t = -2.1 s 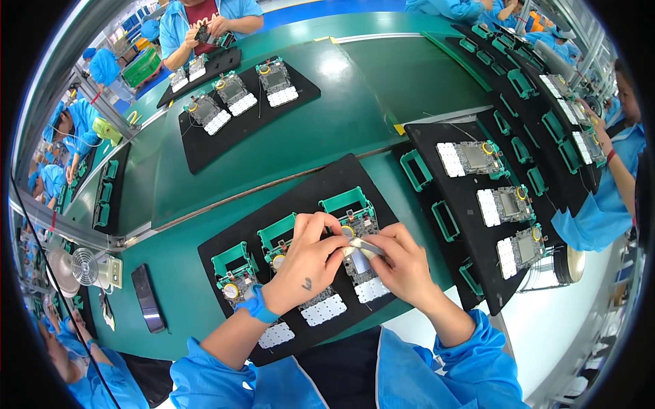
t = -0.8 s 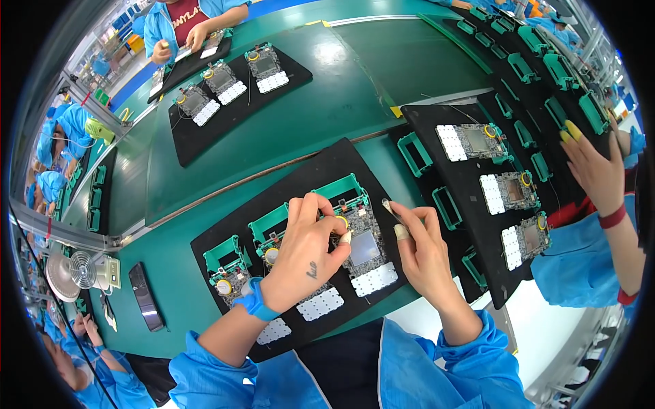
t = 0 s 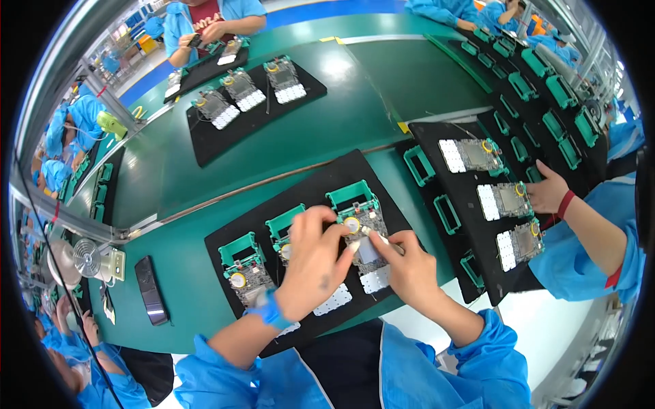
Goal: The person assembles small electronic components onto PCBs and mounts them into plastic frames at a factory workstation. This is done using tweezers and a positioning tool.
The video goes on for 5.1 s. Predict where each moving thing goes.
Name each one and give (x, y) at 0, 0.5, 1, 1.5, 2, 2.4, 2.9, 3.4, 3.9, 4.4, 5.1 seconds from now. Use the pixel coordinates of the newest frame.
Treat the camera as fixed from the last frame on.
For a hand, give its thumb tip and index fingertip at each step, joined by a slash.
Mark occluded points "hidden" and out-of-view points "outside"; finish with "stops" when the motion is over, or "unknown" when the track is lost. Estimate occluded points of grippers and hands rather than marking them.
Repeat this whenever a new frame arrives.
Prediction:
metal tweezers: (387, 242) (423, 207) (332, 60) (273, 150) (525, 273) (527, 265) (539, 271) (542, 281) (452, 218) (339, 265) (338, 264)
black foam tray: (312, 251) (308, 266) (245, 96) stops
black foam tray: (481, 204) (481, 204) (481, 204) (481, 204) (488, 200) (489, 207) (484, 222) (472, 243) (355, 269) (363, 269) (363, 269)
circuit board with green frame: (365, 240) (283, 75) stops
circuit board with green frame: (472, 155) (472, 155) (472, 155) (472, 155) (472, 155) (472, 155) (472, 155) (472, 155) (472, 155) (324, 291) (334, 296)
left hand: (339, 250)/(335, 235) (231, 301)/(234, 287) (187, 142)/(185, 127) (225, 173)/(223, 160) (424, 166)/(417, 160) (439, 152)/(430, 144) (438, 171)/(431, 160) (386, 246)/(386, 219) (291, 362)/(281, 366) (294, 296)/(290, 280) (316, 298)/(306, 290)
right hand: (397, 258)/(381, 233) (404, 221)/(411, 221) (328, 66)/(339, 71) (288, 159)/(289, 150) (520, 270)/(529, 272) (521, 268)/(520, 264) (529, 277)/(536, 262) (530, 289)/(539, 264) (449, 231)/(455, 213) (334, 275)/(327, 260) (342, 281)/(328, 277)

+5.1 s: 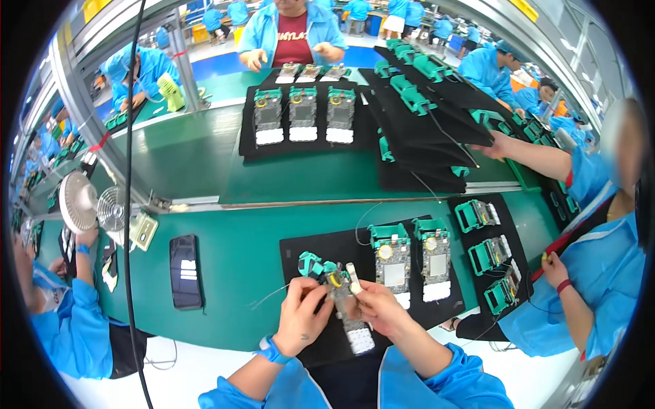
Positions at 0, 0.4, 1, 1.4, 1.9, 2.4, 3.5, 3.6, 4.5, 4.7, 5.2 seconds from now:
metal tweezers: (353, 276) (354, 278) (344, 277) (340, 277) (382, 268) (341, 297) (339, 300) (336, 303) (362, 292) (362, 293) (360, 312)
circuit board with green frame: (343, 302) (350, 289) (337, 308) (336, 308) (343, 306) (333, 305) (333, 308) (334, 309) (336, 303) stops
left hand: (330, 298)/(327, 287) (332, 288)/(333, 277) (306, 294)/(307, 284) (292, 300)/(292, 296) (320, 301)/(319, 295) (320, 304)/(325, 292) (322, 309)/(324, 298) (322, 309)/(325, 297) (326, 311)/(327, 302) stops
right hand: (353, 291)/(341, 286) (352, 296)/(343, 292) (338, 284)/(328, 290) (336, 284)/(335, 289) (375, 283)/(373, 270) (343, 301)/(337, 291) (344, 307)/(339, 295) (343, 308)/(338, 298) (361, 302)/(359, 283) (362, 303)/(359, 283) (368, 323)/(346, 307)

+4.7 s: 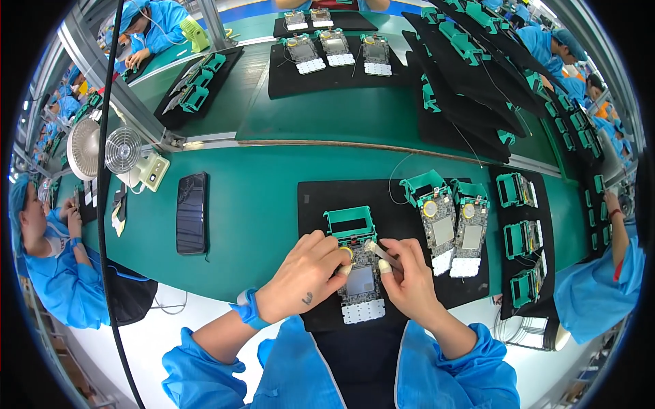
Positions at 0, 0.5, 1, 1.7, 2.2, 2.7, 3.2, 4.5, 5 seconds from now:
metal tweezers: (385, 256) (379, 277) (383, 266) (436, 215) (421, 234) (431, 244) (411, 251) (426, 265) (449, 237)
circuit board with green frame: (356, 266) (355, 265) (358, 264) (332, 227) stops
circuit board with green frame: (435, 219) (435, 219) (435, 219) (409, 237) (414, 254) (411, 251) (413, 253) (412, 254) (405, 239)
left hand: (343, 272)/(345, 263) (343, 275)/(345, 266) (352, 288)/(357, 267) (339, 255)/(344, 240) (390, 252)/(396, 244) (392, 255)/(398, 247) (393, 253)/(401, 239) (396, 258)/(398, 250) (386, 243)/(394, 232)
right hand: (384, 268)/(384, 244) (386, 291)/(365, 270) (396, 276)/(386, 254) (426, 225)/(420, 228) (419, 246)/(409, 251) (423, 248)/(426, 236) (416, 257)/(416, 244) (428, 280)/(420, 255) (449, 252)/(465, 228)

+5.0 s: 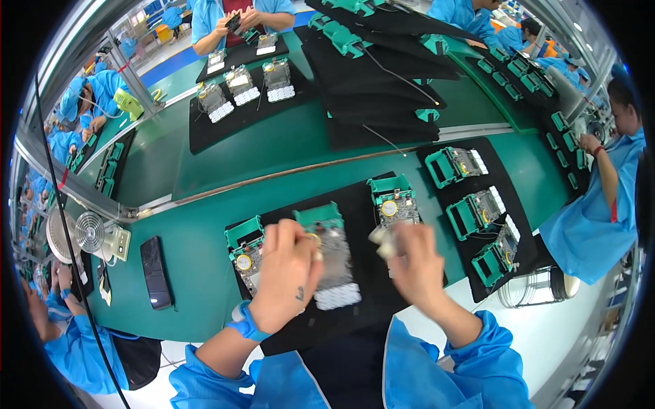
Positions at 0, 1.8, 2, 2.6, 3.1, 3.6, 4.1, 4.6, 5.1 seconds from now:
metal tweezers: (383, 239) (389, 255) (394, 255) (418, 236) (410, 247) (413, 245) (408, 261) (431, 241) (335, 139)
black foam tray: (333, 266) (333, 266) (333, 266) (333, 266) (333, 266) (333, 266) (333, 266) (330, 262) (246, 205)
circuit board with green frame: (329, 256) (310, 237) stops
circuit board with green frame: (397, 213) (393, 254) (394, 255) (392, 256) (390, 257) (388, 257) (386, 257) (250, 79) (250, 79)
left hand: (313, 264)/(313, 253) (372, 258)/(381, 248) (377, 260)/(384, 248) (378, 262)/(378, 251) (382, 261)/(381, 252) (383, 260)/(381, 252) (384, 260)/(382, 251) (235, 291)/(221, 275) (174, 235)/(183, 226)
right hand: (389, 253)/(396, 226) (397, 261)/(396, 250) (396, 261)/(398, 248) (417, 250)/(414, 230) (406, 255)/(408, 235) (409, 258)/(410, 237) (416, 279)/(400, 256) (425, 251)/(434, 241) (330, 152)/(338, 144)

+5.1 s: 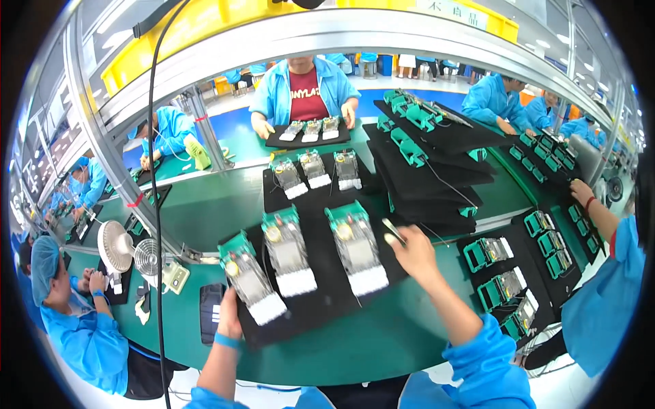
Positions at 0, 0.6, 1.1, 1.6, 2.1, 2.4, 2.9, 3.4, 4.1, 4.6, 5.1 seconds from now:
metal tweezers: (394, 231) (516, 255) (543, 315) (486, 344) (383, 309) (386, 312) (380, 315) (379, 316) (381, 325) (361, 332) (358, 337)
black foam tray: (312, 274) (289, 192) (305, 147) stops
black foam tray: (501, 286) (501, 286) (494, 297) (420, 339) (392, 333) stops
circuit board with green frame: (488, 253) (488, 253) (488, 253) (488, 253) (369, 319) (378, 322) (375, 322) (367, 324) (359, 335) (361, 334) (354, 338)
left hand: (237, 285)/(246, 280) (236, 199)/(234, 203) (437, 388)/(434, 393) (350, 334)/(345, 335) (338, 327)/(344, 313) (358, 329)/(356, 316) (353, 331)/(349, 314) (349, 331)/(349, 319) (335, 341)/(333, 334) (348, 336)/(353, 326) (343, 341)/(345, 329)
right hand: (390, 241)/(396, 235) (517, 275)/(519, 273) (536, 319)/(542, 329) (480, 354)/(477, 355) (380, 318)/(377, 311) (390, 322)/(384, 325) (385, 328)/(374, 327) (378, 330)/(368, 328) (375, 335)/(374, 326) (371, 337)/(366, 326) (362, 341)/(359, 330)

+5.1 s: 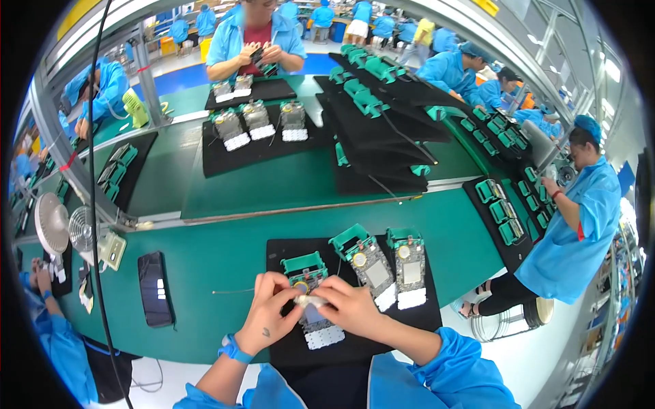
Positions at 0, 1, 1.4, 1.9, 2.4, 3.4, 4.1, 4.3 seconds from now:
metal tweezers: (315, 301) (343, 288) (341, 293) (336, 301) (338, 300) (390, 250) (395, 268) (398, 272)
circuit board with green frame: (312, 302) (315, 299) (314, 298) (312, 295) (309, 293) (331, 282) stops
circuit board with green frame: (366, 266) (366, 266) (366, 266) (366, 266) (366, 266) (366, 264) (379, 293) (373, 297)
left hand: (300, 306)/(301, 293) (305, 302)/(304, 295) (304, 304)/(304, 296) (304, 306)/(301, 295) (306, 306)/(303, 297) (318, 298)/(320, 290) (364, 287)/(368, 277) (357, 298)/(358, 290)
right hand: (320, 305)/(315, 293) (350, 302)/(340, 278) (352, 311)/(337, 288) (344, 316)/(324, 297) (351, 315)/(330, 296) (394, 262)/(394, 251) (391, 279)/(387, 291) (389, 282)/(384, 293)

